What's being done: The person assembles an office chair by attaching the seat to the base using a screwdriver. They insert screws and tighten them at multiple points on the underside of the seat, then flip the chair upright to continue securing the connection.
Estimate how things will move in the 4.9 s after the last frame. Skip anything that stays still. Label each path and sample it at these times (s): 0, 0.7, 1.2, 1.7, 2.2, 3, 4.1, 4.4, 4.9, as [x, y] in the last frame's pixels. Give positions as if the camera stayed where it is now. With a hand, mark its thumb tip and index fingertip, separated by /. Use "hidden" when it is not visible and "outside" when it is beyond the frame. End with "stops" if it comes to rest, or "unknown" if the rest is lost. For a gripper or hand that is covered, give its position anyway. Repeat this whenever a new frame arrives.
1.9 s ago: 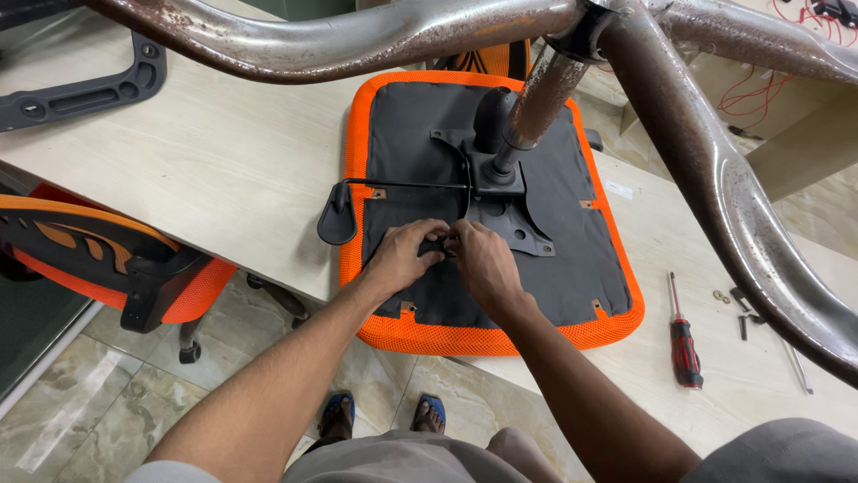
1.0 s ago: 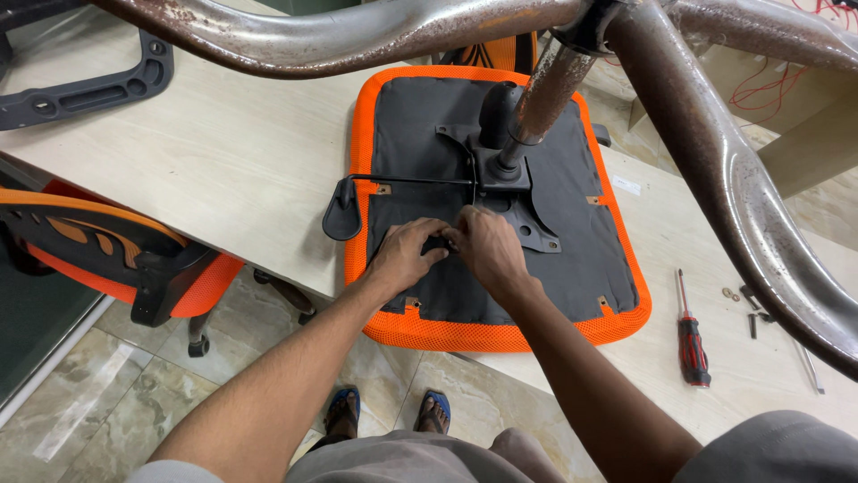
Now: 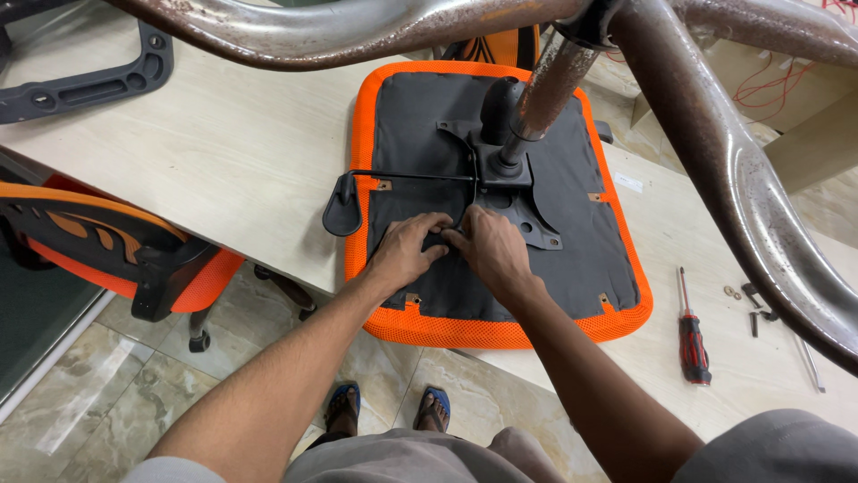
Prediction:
black-handled screwdriver: [803, 349] [803, 349] [803, 349] [803, 349] [803, 349] [803, 349] [803, 349] [803, 349] [774, 298]
dark metal bolt: hidden hidden [452, 236] [453, 236] hidden hidden [475, 259] stops
left hand: [446, 253]/[448, 221] [445, 254]/[447, 217] [445, 253]/[447, 219] [444, 252]/[447, 219] [444, 254]/[445, 219] [441, 263]/[441, 227] [501, 362]/[487, 332] [595, 364]/[585, 339] [608, 325]/[591, 305]
right hand: [450, 237]/[471, 236] [452, 240]/[466, 243] [458, 236]/[457, 227] [450, 242]/[461, 223] [454, 239]/[467, 237] [455, 229]/[464, 228] [582, 321]/[579, 308] [644, 311]/[644, 296] [743, 284]/[772, 275]

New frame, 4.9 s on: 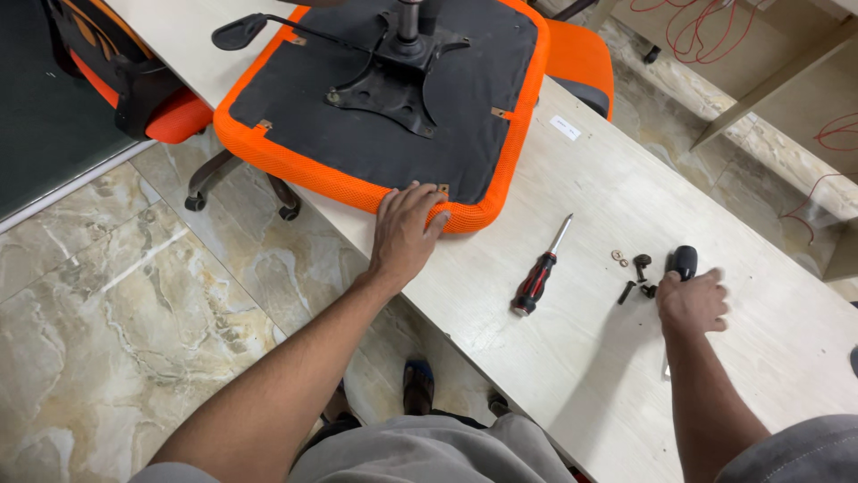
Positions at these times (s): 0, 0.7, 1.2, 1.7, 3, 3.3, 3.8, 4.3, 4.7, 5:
black-handled screwdriver: [680, 288] [674, 228] [318, 122] [340, 25] outside outside outside outside outside outside
left hand: [445, 217]/[440, 196] [419, 229]/[422, 212] [285, 162]/[296, 155] [314, 111]/[326, 106] [337, 109]/[346, 99] [343, 110]/[354, 98] [358, 95]/[364, 98] [354, 92]/[362, 93] [359, 96]/[363, 100] [362, 98]/[368, 102]
right hand: [668, 278]/[709, 281] [675, 222]/[672, 223] [374, 98]/[368, 112] [383, 25]/[389, 45] outside/[372, 20] outside/[372, 18] [342, 18]/[358, 7] [332, 10]/outside [326, 11]/outside [330, 16]/[360, 22]

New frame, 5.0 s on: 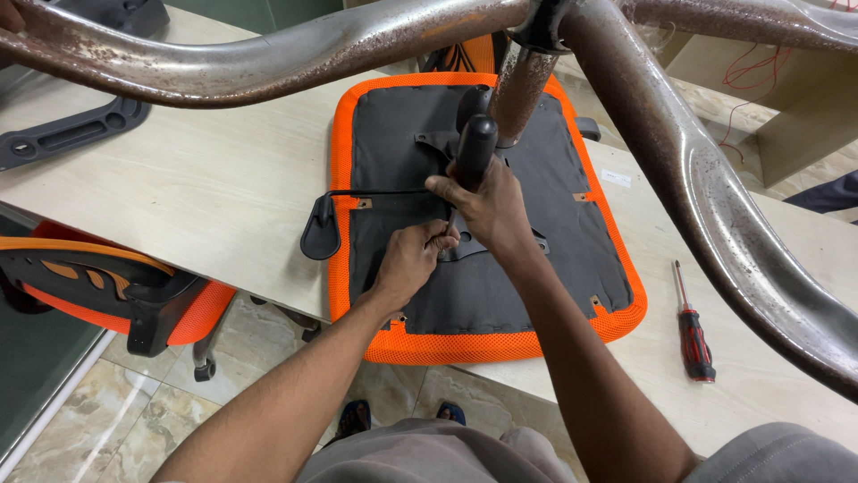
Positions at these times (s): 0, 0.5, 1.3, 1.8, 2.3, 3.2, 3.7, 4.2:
black-handled screwdriver: [463, 177] [458, 173] [448, 179] [443, 182] [450, 184] [450, 188] [461, 180] [465, 177]
right hand: [427, 183]/[453, 175] [435, 184]/[446, 165] [434, 193]/[438, 174] [430, 201]/[440, 185] [427, 200]/[453, 183] [430, 204]/[433, 181] [442, 200]/[460, 177] [444, 191]/[458, 180]

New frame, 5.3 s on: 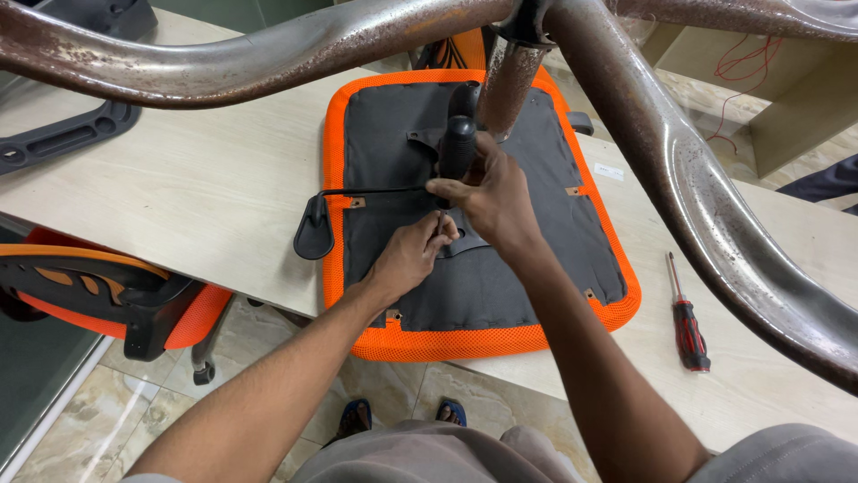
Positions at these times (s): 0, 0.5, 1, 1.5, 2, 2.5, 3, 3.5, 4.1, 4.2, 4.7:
right hand: [427, 183]/[448, 151] [428, 184]/[458, 159] [424, 188]/[446, 157] [430, 178]/[451, 126] [433, 159]/[472, 130] [434, 152]/[456, 125] [433, 172]/[435, 124] [425, 174]/[437, 144] [420, 164]/[434, 129] [424, 169]/[419, 125] [433, 165]/[441, 128]

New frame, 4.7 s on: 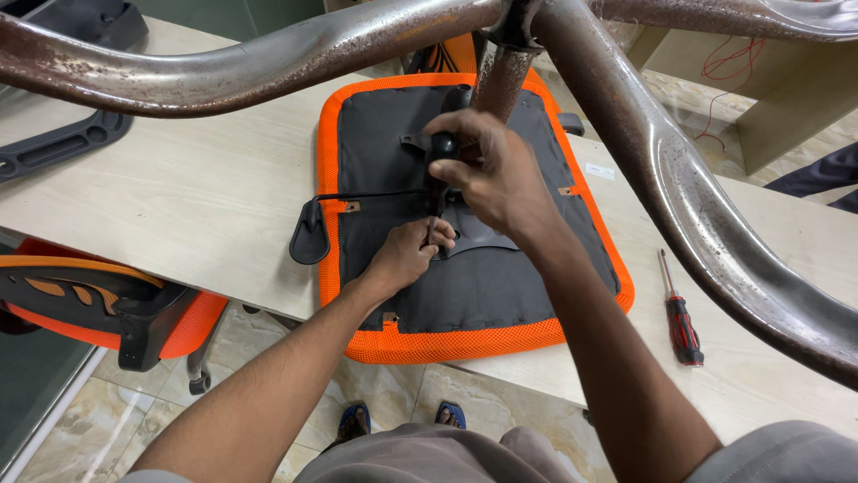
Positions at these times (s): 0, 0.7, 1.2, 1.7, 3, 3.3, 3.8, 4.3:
right hand: [422, 166]/[430, 131] [409, 161]/[417, 121] [410, 178]/[417, 147] [433, 155]/[434, 124] [431, 146]/[433, 125] [427, 138]/[418, 116] [429, 139]/[431, 118] [431, 147]/[438, 123]

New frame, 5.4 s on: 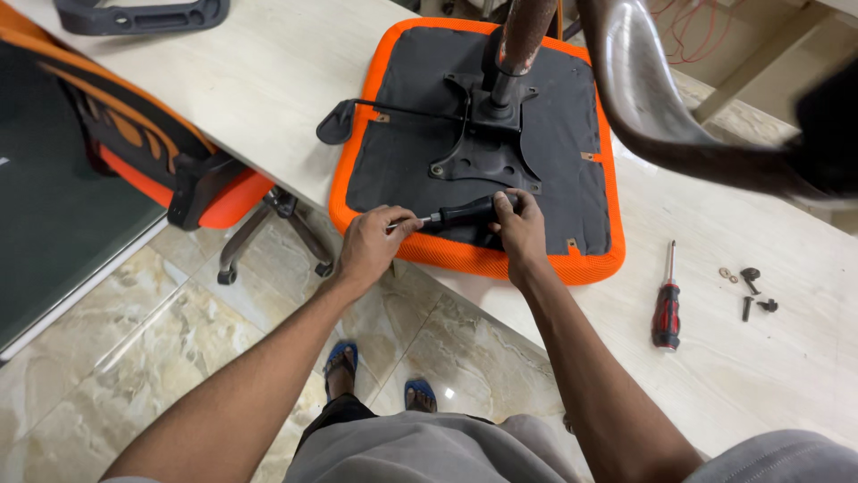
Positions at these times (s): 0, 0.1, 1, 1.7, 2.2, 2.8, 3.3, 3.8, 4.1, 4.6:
black-handled screwdriver: [456, 215] [463, 232] [742, 298] [753, 307] stops
dark metal bolt: [747, 309] [747, 309] hidden [772, 305] [774, 296] [740, 276] [719, 285] [685, 299] [644, 299] [610, 283]
small metal washer: [724, 272] [724, 272] [724, 272] [724, 272] [724, 272] [710, 271] [647, 248] [608, 263] [566, 266] [552, 271]
left hand: [416, 225]/[413, 221] [426, 241]/[422, 236] [648, 334]/[649, 323] [691, 338]/[695, 316] [688, 314]/[687, 299] [667, 301]/[664, 284] [661, 262]/[643, 243] [617, 277]/[613, 256] [579, 278]/[566, 256] [564, 283]/[554, 260]
right hand: [497, 194]/[500, 193] [496, 206]/[509, 199] [709, 285]/[728, 269] [738, 309]/[748, 296] [736, 291]/[739, 277] [711, 278]/[713, 272] [658, 250]/[647, 257] [617, 264]/[612, 270] [603, 259]/[585, 251] [583, 254]/[571, 248]

